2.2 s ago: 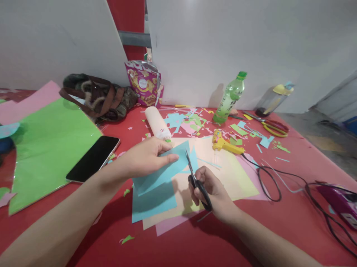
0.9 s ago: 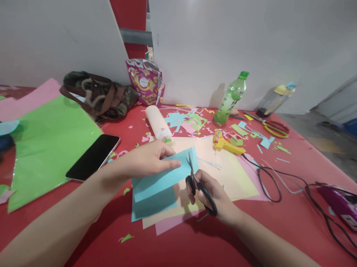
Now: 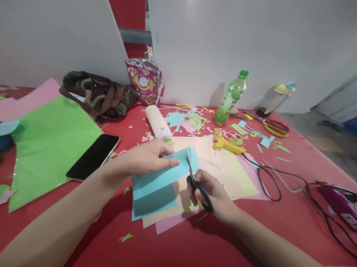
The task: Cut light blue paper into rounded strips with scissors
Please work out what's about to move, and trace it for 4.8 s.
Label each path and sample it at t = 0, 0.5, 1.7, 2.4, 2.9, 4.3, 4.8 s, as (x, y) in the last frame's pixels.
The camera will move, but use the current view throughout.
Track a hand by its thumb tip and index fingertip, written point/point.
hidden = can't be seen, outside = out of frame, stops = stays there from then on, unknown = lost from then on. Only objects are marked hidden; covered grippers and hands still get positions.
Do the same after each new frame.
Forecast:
black-handled scissors: (195, 182) (194, 182) (194, 180) (206, 172) (204, 171) (213, 164) (218, 163)
light blue paper strip: (162, 174) (162, 174) (160, 176) (165, 191) (170, 184) (188, 155) (194, 151)
left hand: (180, 163)/(165, 168) (179, 163)/(161, 166) (179, 166)/(162, 169) (186, 180)/(170, 182) (179, 178)/(169, 179) (191, 161)/(180, 182) (190, 159)/(191, 152)
right hand: (197, 192)/(200, 189) (192, 192)/(201, 191) (192, 188)/(202, 185) (194, 184)/(206, 174) (193, 181)/(207, 169) (203, 172)/(217, 165) (207, 167)/(222, 165)

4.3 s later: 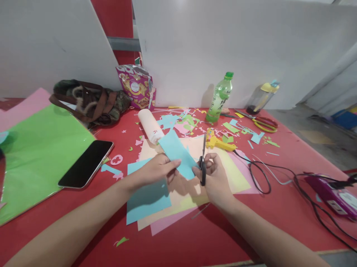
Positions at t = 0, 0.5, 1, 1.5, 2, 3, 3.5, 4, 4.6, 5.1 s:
black-handled scissors: (203, 162) (208, 160) (203, 162) (194, 165) (189, 174) stops
light blue paper strip: (178, 154) (184, 150) (176, 155) (160, 139) (158, 139) (161, 144) (161, 146) (161, 146) (161, 141) (161, 138)
left hand: (182, 160)/(172, 181) (180, 158)/(182, 151) (188, 171)/(187, 166) (177, 154)/(174, 147) (179, 156)/(174, 146) (182, 161)/(178, 151) (182, 161)/(177, 151) (182, 161)/(177, 151) (179, 158)/(177, 150) (178, 157)/(176, 147)
right hand: (194, 169)/(207, 162) (197, 165)/(211, 161) (192, 169)/(206, 164) (189, 169)/(199, 169) (193, 184)/(190, 176) (190, 176)/(187, 175) (191, 176)/(187, 175) (190, 177)/(186, 176) (188, 176)/(190, 176) (192, 177)/(190, 174)

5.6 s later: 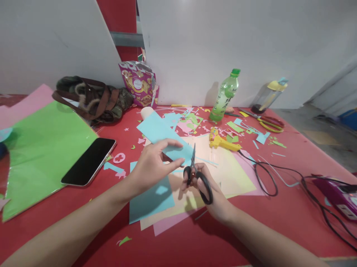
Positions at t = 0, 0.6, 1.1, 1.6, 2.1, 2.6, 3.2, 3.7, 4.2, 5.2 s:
black-handled scissors: (194, 173) (193, 172) (192, 173) (190, 175) (191, 175) (190, 175) (189, 178) stops
light blue paper strip: (165, 136) (164, 136) (163, 135) (163, 134) (164, 135) (164, 135) (163, 136) (162, 138) (162, 139) (166, 144)
left hand: (183, 158)/(182, 148) (185, 157)/(181, 147) (181, 158)/(178, 147) (178, 160)/(175, 150) (178, 162)/(177, 152) (178, 161)/(177, 151) (173, 163)/(173, 154) (170, 164)/(172, 155) (170, 164)/(171, 154) (175, 172)/(174, 160)
right hand: (199, 177)/(196, 175) (194, 178)/(196, 177) (195, 181)/(196, 178) (194, 183)/(195, 179) (197, 183)/(195, 178) (197, 184)/(196, 180) (194, 187)/(195, 182) (193, 188)/(194, 184) (193, 188)/(194, 185) (196, 187)/(194, 182)

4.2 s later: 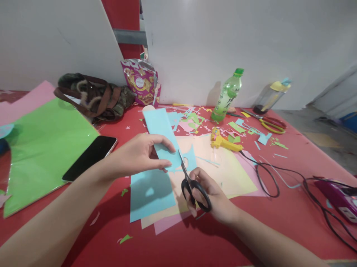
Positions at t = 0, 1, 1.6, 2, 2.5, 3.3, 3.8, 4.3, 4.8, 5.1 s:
light blue paper strip: (165, 138) (168, 143) (171, 147) stops
left hand: (172, 163)/(172, 153) (177, 171)/(176, 159) (177, 174)/(180, 164) (179, 173)/(182, 162) (180, 172)/(182, 162) (177, 173)/(180, 162) stops

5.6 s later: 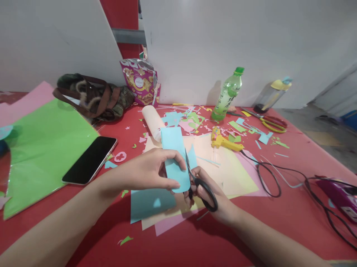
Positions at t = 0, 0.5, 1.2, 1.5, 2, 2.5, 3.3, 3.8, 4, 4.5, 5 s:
black-handled scissors: (195, 180) (196, 180) (195, 179) (195, 180) (194, 180) (194, 180) (199, 176) (199, 176) (199, 176) (197, 176) (206, 170)
light blue paper strip: (175, 159) (177, 161) (177, 160) (177, 160) (177, 160) (176, 159) (182, 170) (183, 170) (183, 170) (177, 154) (171, 147)
left hand: (178, 185)/(183, 172) (179, 186)/(185, 173) (181, 185)/(187, 171) (180, 185)/(186, 172) (181, 186)/(186, 172) (182, 185)/(186, 170) (184, 197)/(190, 171) (187, 197)/(191, 172) (187, 197)/(192, 171) (186, 174)/(183, 153) (183, 165)/(179, 147)
right hand: (199, 187)/(196, 183) (199, 185)/(196, 180) (195, 185)/(196, 181) (194, 184)/(197, 181) (193, 184)/(197, 181) (193, 184)/(198, 180) (203, 182)/(198, 179) (201, 180)/(198, 177) (201, 180)/(198, 177) (191, 187)/(198, 177) (199, 174)/(208, 169)

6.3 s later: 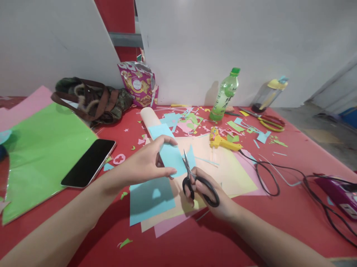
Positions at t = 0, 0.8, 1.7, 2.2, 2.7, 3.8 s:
black-handled scissors: (192, 178) (198, 177) (198, 178) (198, 178) (197, 177) (200, 175)
light blue paper strip: (168, 151) (181, 171) (183, 172) (183, 171) (182, 171) (184, 178)
left hand: (178, 170)/(175, 148) (182, 197)/(191, 171) (184, 198)/(194, 174) (185, 197)/(193, 172) (183, 196)/(192, 173) (183, 204)/(195, 179)
right hand: (196, 182)/(197, 184) (200, 182)/(197, 183) (199, 182)/(198, 181) (197, 179)/(198, 181) (194, 180)/(197, 180) (201, 178)/(201, 175)

